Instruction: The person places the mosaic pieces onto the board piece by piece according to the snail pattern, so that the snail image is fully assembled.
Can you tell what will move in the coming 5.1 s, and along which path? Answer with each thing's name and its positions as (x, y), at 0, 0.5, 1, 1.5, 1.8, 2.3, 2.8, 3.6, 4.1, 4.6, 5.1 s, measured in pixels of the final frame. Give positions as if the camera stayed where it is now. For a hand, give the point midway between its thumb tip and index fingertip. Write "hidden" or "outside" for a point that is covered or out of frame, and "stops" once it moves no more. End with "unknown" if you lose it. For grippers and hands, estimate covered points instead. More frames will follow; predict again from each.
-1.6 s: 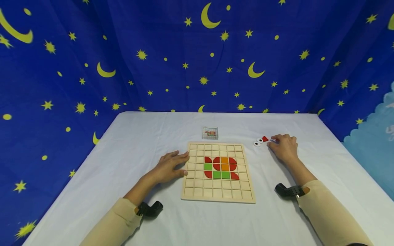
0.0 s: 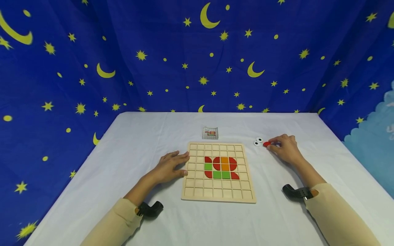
red quarter-circle mosaic piece: (267, 144) (245, 153) (216, 158) (201, 158) stops
right hand: (268, 144) (245, 154) (216, 158) (201, 158) (200, 158) (201, 159) (207, 159) (224, 152) (258, 145) stops

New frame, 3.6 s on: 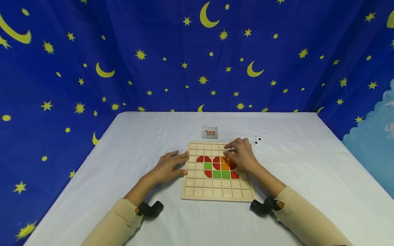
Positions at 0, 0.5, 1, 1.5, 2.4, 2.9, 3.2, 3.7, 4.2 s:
white eye mosaic piece: (255, 142) (255, 142) (256, 143) (255, 143) (225, 151) (209, 151) stops
right hand: (223, 151) (258, 145) (258, 144) (256, 143) (224, 153) (207, 152) (206, 152) (206, 152) (224, 151)

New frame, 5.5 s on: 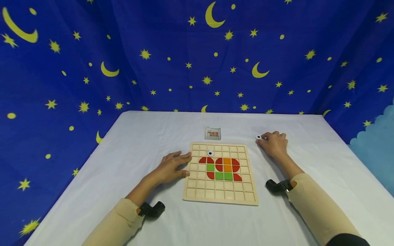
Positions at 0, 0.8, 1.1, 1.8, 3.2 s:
white eye mosaic piece: (259, 138) (253, 143) (244, 153) (207, 153) (202, 153)
right hand: (259, 139) (252, 144) (242, 153) (206, 154) (201, 153)

